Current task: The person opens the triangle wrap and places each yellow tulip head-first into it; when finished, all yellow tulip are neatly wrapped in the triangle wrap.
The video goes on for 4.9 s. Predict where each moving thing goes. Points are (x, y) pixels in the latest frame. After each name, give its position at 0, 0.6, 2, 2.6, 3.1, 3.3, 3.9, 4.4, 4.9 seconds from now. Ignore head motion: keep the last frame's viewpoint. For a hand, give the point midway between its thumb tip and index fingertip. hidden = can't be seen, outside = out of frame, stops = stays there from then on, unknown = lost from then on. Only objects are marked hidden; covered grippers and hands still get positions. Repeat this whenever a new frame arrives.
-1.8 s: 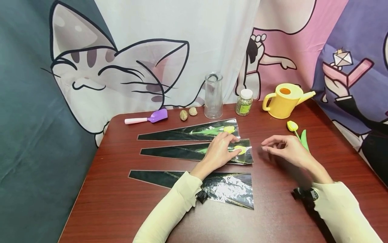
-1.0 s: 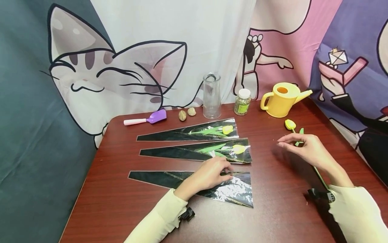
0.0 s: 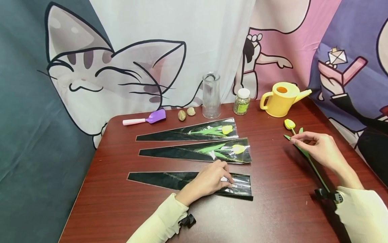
yellow tulip with green stem: (308, 155) (308, 155) (308, 153) (305, 146) (304, 146) (301, 149) (287, 155) (267, 164) (260, 168)
left hand: (233, 186) (233, 177) (233, 177) (232, 176) (232, 173) (233, 172) (234, 170) stops
right hand: (294, 141) (303, 143) (313, 158) (308, 151) (301, 150) (298, 153) (283, 158) (262, 168) (258, 173)

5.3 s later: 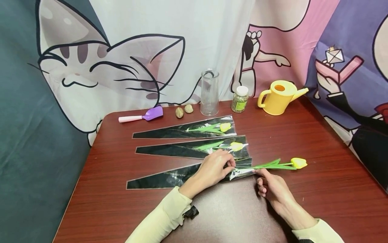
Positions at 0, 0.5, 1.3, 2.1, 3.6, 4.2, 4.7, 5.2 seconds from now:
yellow tulip with green stem: (253, 168) (252, 170) (253, 170) (252, 170) (225, 173) stops
right hand: (255, 173) (264, 167) (290, 164) (285, 169) (257, 170) (255, 171) (258, 168) (270, 168)

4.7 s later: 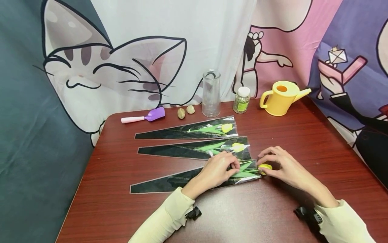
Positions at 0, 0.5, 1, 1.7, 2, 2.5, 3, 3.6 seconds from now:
yellow tulip with green stem: (224, 175) (223, 175) (223, 175) (221, 174) (217, 173) (212, 173) (206, 174) (204, 173)
right hand: (259, 169) (272, 169) (271, 171) (271, 169) (267, 170) (263, 169) (256, 169) (254, 171)

